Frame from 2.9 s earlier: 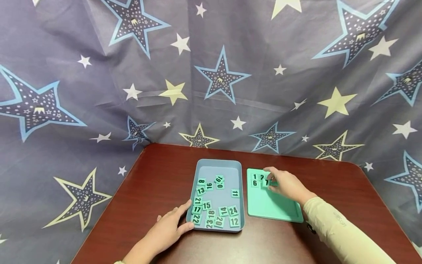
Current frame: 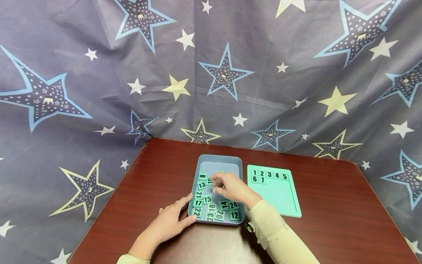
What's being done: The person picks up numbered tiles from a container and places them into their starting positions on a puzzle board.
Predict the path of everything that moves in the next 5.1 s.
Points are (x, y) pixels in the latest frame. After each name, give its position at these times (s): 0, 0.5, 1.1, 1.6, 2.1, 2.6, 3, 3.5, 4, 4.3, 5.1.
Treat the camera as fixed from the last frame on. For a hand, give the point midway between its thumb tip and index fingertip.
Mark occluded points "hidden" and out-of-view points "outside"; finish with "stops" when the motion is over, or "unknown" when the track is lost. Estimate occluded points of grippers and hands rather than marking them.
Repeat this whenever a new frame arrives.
green number 8 tile: (202, 177) (202, 177) (209, 181) (212, 182) (213, 181) (214, 183) (223, 175) (272, 181) stops
right hand: (207, 183) (198, 178) (202, 181) (207, 181) (207, 179) (208, 180) (216, 170) (267, 177) (266, 177) (266, 176) (215, 183)

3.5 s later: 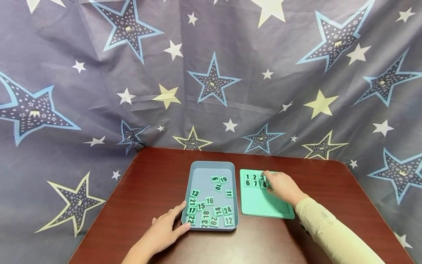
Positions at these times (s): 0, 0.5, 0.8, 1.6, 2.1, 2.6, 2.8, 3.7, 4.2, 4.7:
green number 9 tile: (215, 179) (215, 179) (215, 179) (215, 179) (215, 179) (213, 181) (214, 181) (208, 187) (266, 175) (271, 184)
right hand: (259, 180) (258, 180) (258, 180) (207, 189) (211, 177) (206, 180) (206, 180) (202, 185) (256, 174) (263, 181)

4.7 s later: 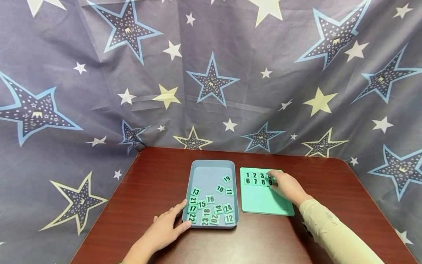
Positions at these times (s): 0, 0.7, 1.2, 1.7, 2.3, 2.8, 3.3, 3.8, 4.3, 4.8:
green number 10 tile: (220, 188) (220, 188) (220, 188) (220, 188) (220, 188) (220, 188) (219, 189) (282, 180) (278, 183) (278, 182)
right hand: (263, 180) (263, 182) (263, 181) (259, 176) (239, 156) (220, 177) (213, 185) (272, 176) stops

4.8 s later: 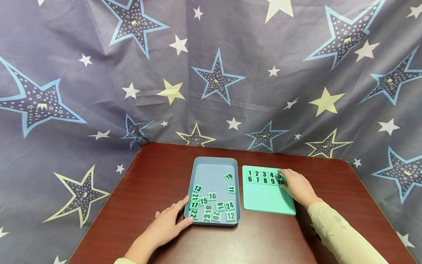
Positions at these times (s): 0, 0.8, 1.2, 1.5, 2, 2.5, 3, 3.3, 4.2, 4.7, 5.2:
green number 11 tile: (231, 189) (231, 189) (231, 190) (230, 191) (226, 189) (222, 190) (257, 180) (259, 187) (251, 186) stops
right hand: (274, 177) (245, 172) (223, 184) (222, 186) (220, 184) (217, 185) (251, 177) (255, 182) (246, 182) (246, 182) (251, 177)

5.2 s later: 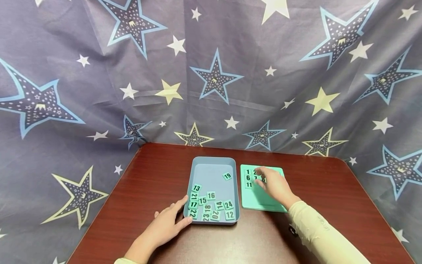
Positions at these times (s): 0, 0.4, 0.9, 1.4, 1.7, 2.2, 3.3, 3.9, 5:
green number 12 tile: (229, 215) (229, 215) (229, 215) (229, 215) (229, 215) (229, 215) (229, 214) (258, 176) (257, 185)
right hand: (249, 176) (256, 168) (251, 167) (238, 171) (231, 176) (226, 185) (220, 210) (246, 174) (249, 181)

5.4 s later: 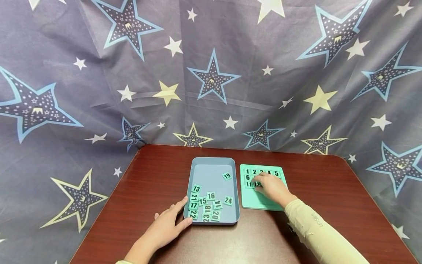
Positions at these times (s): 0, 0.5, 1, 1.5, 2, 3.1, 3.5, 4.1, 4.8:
green number 13 tile: (196, 188) (196, 188) (196, 188) (196, 188) (196, 188) (223, 182) (268, 185) (264, 185) hidden
right hand: (248, 185) (247, 183) (250, 171) (237, 166) (198, 185) (216, 178) (258, 180) (257, 181) (251, 178)

